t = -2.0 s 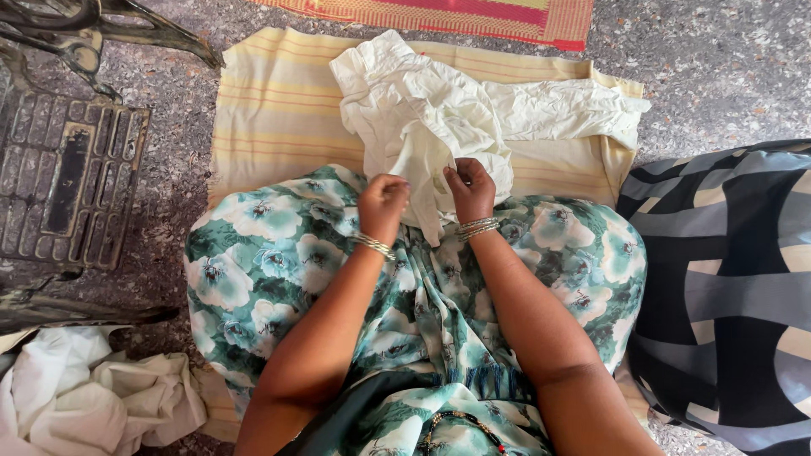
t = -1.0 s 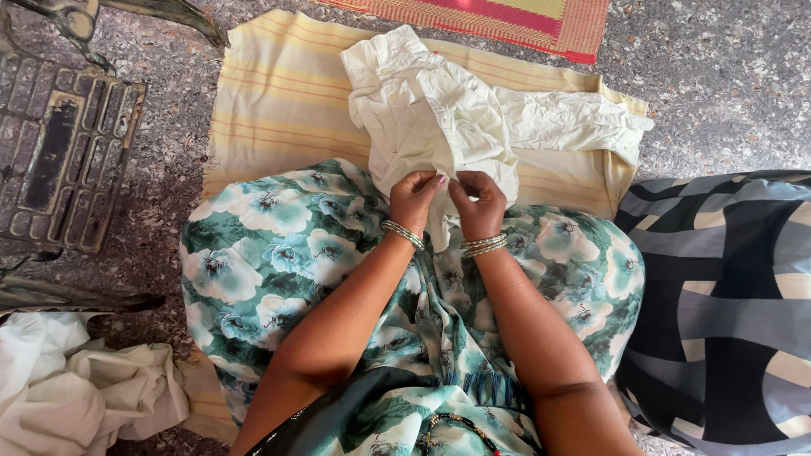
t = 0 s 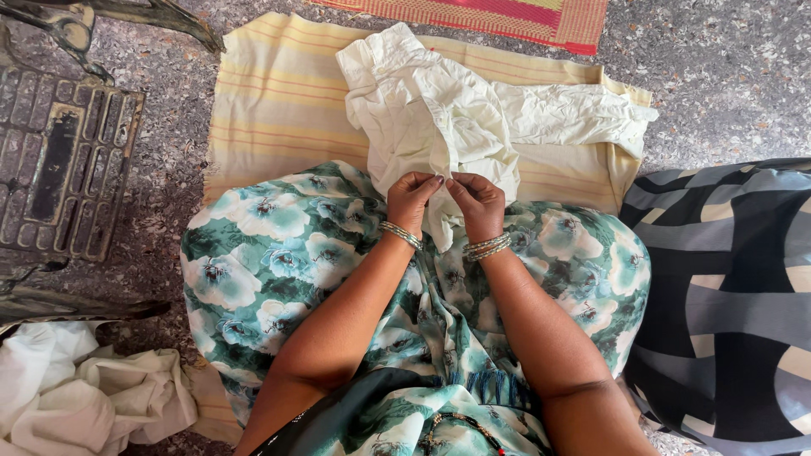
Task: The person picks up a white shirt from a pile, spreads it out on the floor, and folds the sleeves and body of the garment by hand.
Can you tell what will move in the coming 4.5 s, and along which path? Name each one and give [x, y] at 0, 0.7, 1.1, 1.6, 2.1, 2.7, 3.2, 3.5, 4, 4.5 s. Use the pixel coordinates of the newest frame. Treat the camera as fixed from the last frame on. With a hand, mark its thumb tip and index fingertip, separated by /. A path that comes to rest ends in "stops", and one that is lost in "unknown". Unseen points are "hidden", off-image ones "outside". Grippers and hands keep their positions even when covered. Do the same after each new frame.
white long-sleeved shirt: [437, 118] [432, 120] [438, 120] [435, 118] [421, 130] [426, 125] [433, 146] [432, 150] [449, 164] [443, 170]
left hand: [439, 179]/[436, 179] [435, 181]/[432, 183] [431, 179]/[430, 180] [425, 168]/[420, 180] [322, 139]/[326, 145] [413, 172]/[389, 158] [472, 282]/[472, 267] [411, 171]/[403, 193] [411, 179]/[422, 166] [413, 147]/[412, 140]
right hand: [453, 184]/[453, 177] [440, 186]/[447, 179] [443, 184]/[447, 179] [427, 195]/[432, 167] [468, 177]/[458, 165] [424, 225]/[412, 206] [429, 215]/[438, 165] [442, 200]/[431, 173] [440, 195]/[432, 195] [468, 159]/[464, 147]

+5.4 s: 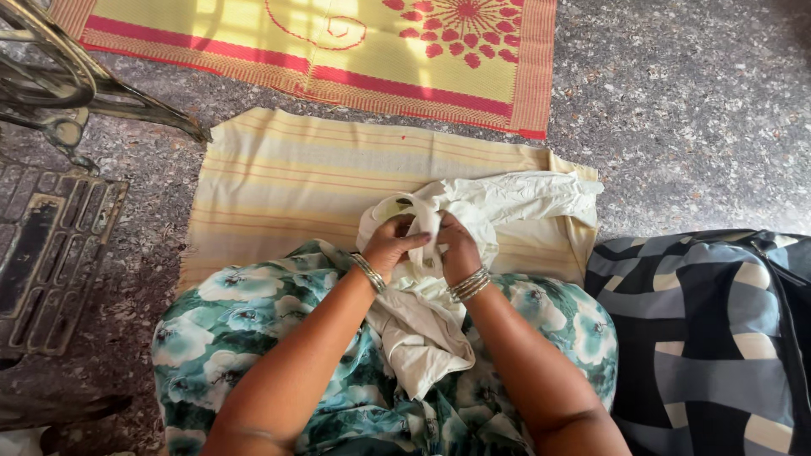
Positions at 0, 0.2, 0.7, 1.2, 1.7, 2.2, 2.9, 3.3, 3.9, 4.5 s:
white long-sleeved shirt: [428, 260] [432, 252] [428, 258] [448, 253] [444, 261] [433, 256] [436, 269] [444, 268] [449, 268] [439, 260]
left hand: [426, 239]/[424, 221] [414, 233]/[418, 223] [389, 217]/[392, 211] [426, 239]/[432, 243] [423, 251]/[431, 234] [402, 210]/[400, 205] [411, 220]/[415, 202] [432, 230]/[436, 232] [441, 238]/[428, 213] [403, 216]/[391, 214]
right hand: [439, 241]/[428, 235] [446, 232]/[441, 214] [464, 213]/[458, 214] [469, 215]/[461, 198] [476, 216]/[458, 207] [459, 223]/[443, 218] [441, 239]/[443, 224] [476, 210]/[461, 223] [475, 205]/[456, 214] [462, 223]/[457, 209]

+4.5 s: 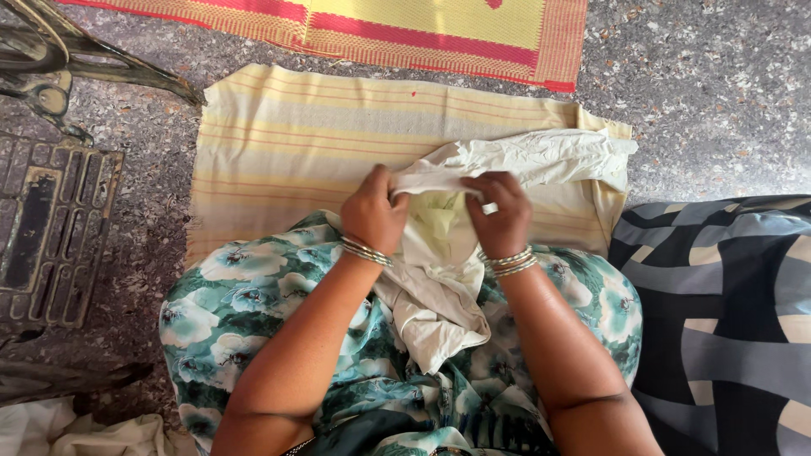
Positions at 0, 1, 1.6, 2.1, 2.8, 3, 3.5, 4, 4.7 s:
white long-sleeved shirt: [441, 237] [430, 230] [417, 226] [425, 231] [445, 223] [445, 221] [427, 227] [453, 210] [431, 229]
left hand: [403, 188]/[391, 185] [361, 170]/[354, 148] [347, 181]/[344, 145] [411, 208]/[412, 177] [394, 205]/[386, 187] [398, 203]/[393, 186] [401, 182]/[406, 163] [427, 226]/[421, 216] [387, 181]/[387, 166]
right hand: [467, 197]/[464, 182] [476, 190]/[473, 174] [451, 201]/[445, 172] [440, 213]/[431, 172] [515, 179]/[510, 141] [507, 183]/[500, 144] [444, 190]/[453, 171] [526, 167]/[522, 142] [473, 181]/[456, 156]

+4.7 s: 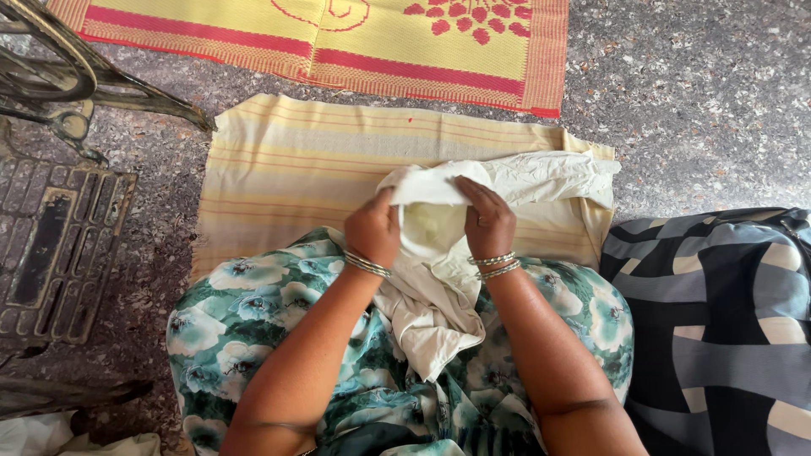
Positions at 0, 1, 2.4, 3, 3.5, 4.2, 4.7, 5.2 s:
white long-sleeved shirt: [436, 247] [444, 233] [441, 240] [391, 198] [424, 131] [450, 187] [464, 200] [424, 185]
left hand: [394, 203]/[394, 190] [425, 203]/[400, 164] [440, 218]/[440, 195] [359, 160]/[356, 125] [261, 71]/[260, 46] [390, 137]/[391, 123] [389, 178]/[387, 161] [294, 70]/[288, 69]
right hand: [474, 203]/[458, 180] [480, 194]/[478, 173] [453, 205]/[457, 189] [418, 230]/[424, 190] [579, 128]/[590, 102] [509, 174]/[515, 149] [559, 175]/[551, 151] [491, 217]/[506, 185]

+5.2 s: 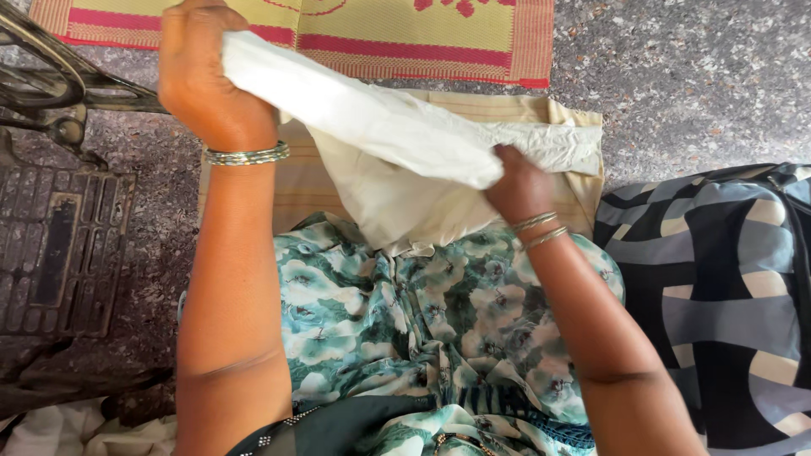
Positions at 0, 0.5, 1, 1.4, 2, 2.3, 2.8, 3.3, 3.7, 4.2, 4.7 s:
white long-sleeved shirt: [405, 149] [427, 169] [445, 177] [484, 41] [442, 101] [420, 148] [434, 150] [439, 155] [436, 154] [440, 161] [446, 162]
left hand: [248, 34]/[241, 33] [397, 203]/[399, 184] [395, 161]/[396, 152] [365, 43]/[375, 12] [292, 117]/[309, 95] [277, 178]/[253, 167] [453, 254]/[451, 222] [440, 247]/[424, 209] [427, 231]/[437, 210] [410, 251]/[411, 247] [368, 243]/[379, 233]
right hand: [482, 180]/[495, 144] [450, 208]/[455, 164] [481, 154]/[494, 151] [577, 23]/[595, 7] [563, 137]/[556, 124] [505, 203]/[486, 191] [485, 216]/[491, 194] [560, 178]/[599, 174] [616, 199]/[663, 174] [550, 229]/[550, 217] [488, 233]/[495, 218]

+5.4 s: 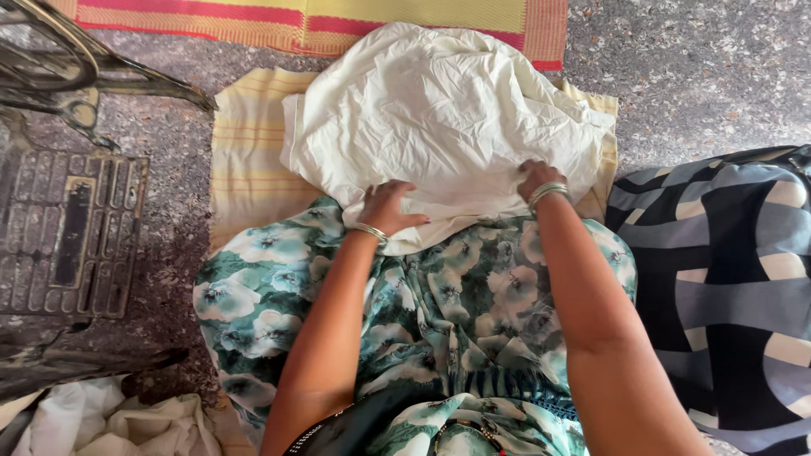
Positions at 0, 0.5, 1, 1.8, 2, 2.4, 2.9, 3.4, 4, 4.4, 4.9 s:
white long-sleeved shirt: [437, 133] [440, 126] [434, 127] [430, 122] [434, 122] [437, 122] [441, 119] [440, 123] [430, 130] [421, 130] [425, 124]
left hand: [423, 229]/[412, 196] [428, 197]/[425, 189] [431, 198]/[423, 188] [411, 167]/[411, 156] [412, 167]/[411, 157] [417, 167]/[411, 161] [414, 165]/[408, 159] [411, 214]/[415, 211] [412, 196]/[407, 192] [416, 196]/[411, 193] [414, 209]/[421, 197]
right hand: [532, 183]/[528, 170] [524, 171]/[528, 133] [503, 168]/[496, 167] [557, 166]/[557, 168] [550, 167]/[545, 170] [596, 146]/[585, 142] [583, 131]/[578, 139] [605, 194]/[614, 197] [430, 227]/[428, 211] [413, 260]/[421, 223] [471, 348]/[462, 315]

